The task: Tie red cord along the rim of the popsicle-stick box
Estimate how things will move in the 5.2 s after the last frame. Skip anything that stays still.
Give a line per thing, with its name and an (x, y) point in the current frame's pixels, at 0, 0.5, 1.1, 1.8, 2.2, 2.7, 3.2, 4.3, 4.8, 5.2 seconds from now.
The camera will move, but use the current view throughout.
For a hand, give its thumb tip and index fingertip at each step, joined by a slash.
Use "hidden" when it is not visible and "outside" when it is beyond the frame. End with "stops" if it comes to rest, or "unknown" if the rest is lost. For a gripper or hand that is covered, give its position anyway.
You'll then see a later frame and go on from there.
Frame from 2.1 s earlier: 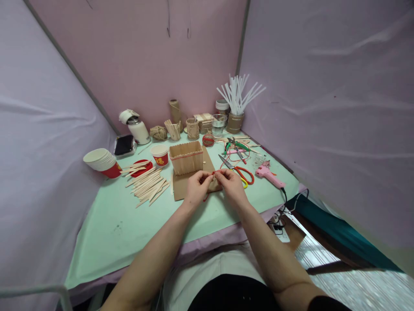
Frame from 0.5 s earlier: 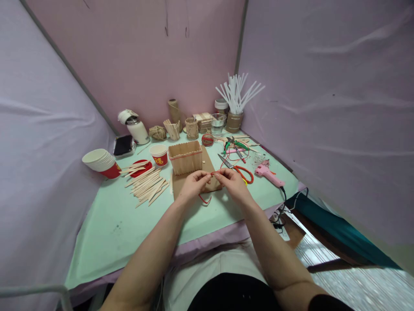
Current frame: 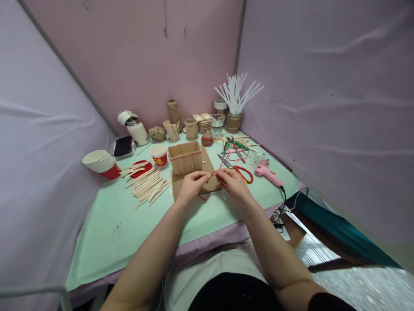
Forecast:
left hand: (211, 175)/(211, 176) (209, 175)/(210, 177) (214, 179)/(216, 178) (209, 174)/(210, 176) (210, 175)/(211, 178) (211, 175)/(210, 181) (210, 174)/(211, 179) (214, 177)/(214, 182) (216, 178)/(216, 183) (214, 176)/(214, 176)
right hand: (217, 171)/(216, 176) (216, 170)/(216, 176) (217, 170)/(218, 177) (217, 171)/(218, 172) (214, 172)/(213, 174) (213, 173)/(214, 175) (222, 167)/(224, 172) (224, 169)/(227, 175) (227, 168)/(230, 174) (223, 169)/(223, 170)

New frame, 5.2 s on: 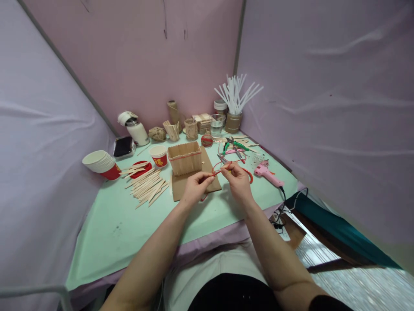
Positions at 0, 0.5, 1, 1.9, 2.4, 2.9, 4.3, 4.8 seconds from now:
red cord: (216, 174) (216, 174) (218, 181) (219, 182) (214, 177) (212, 174) (214, 175) (211, 172)
left hand: (213, 177)/(213, 177) (212, 177)/(214, 175) (216, 181)/(217, 183) (219, 184)/(220, 186) (213, 178)/(214, 179) (211, 177)/(213, 178) (213, 178)/(214, 178) (210, 176)/(210, 176)
right hand: (223, 169)/(222, 170) (228, 169)/(227, 166) (225, 169)/(224, 172) (234, 167)/(233, 170) (233, 167)/(232, 162) (215, 176)/(211, 175) (216, 172)/(216, 176) (212, 171)/(212, 174)

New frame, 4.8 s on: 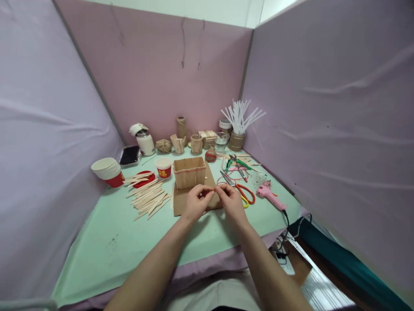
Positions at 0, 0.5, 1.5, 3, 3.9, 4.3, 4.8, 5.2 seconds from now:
red cord: (215, 188) (205, 183) (203, 183) (203, 190) (210, 190) stops
left hand: (213, 192)/(214, 192) (205, 185)/(205, 187) (203, 184)/(203, 184) (204, 189)/(205, 190) (208, 193)/(207, 192) (207, 190)/(204, 189) (207, 189)/(205, 189) (210, 190)/(209, 194)
right hand: (217, 187)/(216, 191) (207, 182)/(206, 185) (206, 184)/(206, 183) (206, 189)/(207, 190) (215, 183)/(217, 188) (214, 182)/(214, 184) (214, 187)/(209, 184) (211, 187)/(212, 189)

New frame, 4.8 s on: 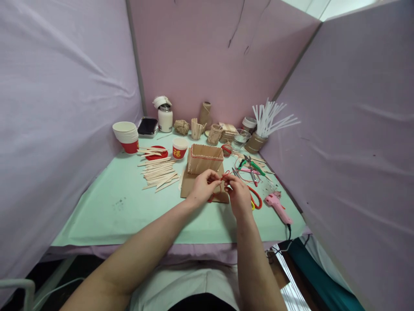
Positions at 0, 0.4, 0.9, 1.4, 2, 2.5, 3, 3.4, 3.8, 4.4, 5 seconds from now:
left hand: (221, 181)/(219, 180) (224, 182)/(222, 186) (225, 180)/(223, 186) (225, 179)/(224, 185) (224, 179)/(224, 183) (225, 180)/(224, 184) (225, 183)/(228, 183) (227, 184)/(227, 183) (227, 182)/(227, 183) (221, 175)/(223, 178) (221, 176)/(223, 179)
right hand: (230, 180)/(224, 176) (226, 179)/(226, 182) (231, 175)/(229, 179) (231, 177)/(227, 180) (230, 181)/(229, 177) (228, 178)/(227, 181) (231, 177)/(231, 183) (231, 180)/(231, 185) (229, 180)/(230, 187) (228, 179)/(226, 178) (228, 179)/(225, 175)

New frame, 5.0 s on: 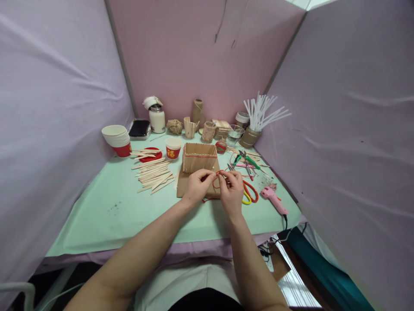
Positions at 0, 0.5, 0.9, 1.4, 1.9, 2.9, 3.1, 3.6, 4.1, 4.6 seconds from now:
right hand: (222, 176)/(219, 172) (219, 176)/(218, 178) (224, 176)/(223, 179) (236, 173)/(238, 170) (224, 178)/(223, 182) (225, 179)/(225, 183) (228, 177)/(229, 182) (226, 178)/(222, 173) (229, 178)/(226, 181) (234, 181)/(231, 185)

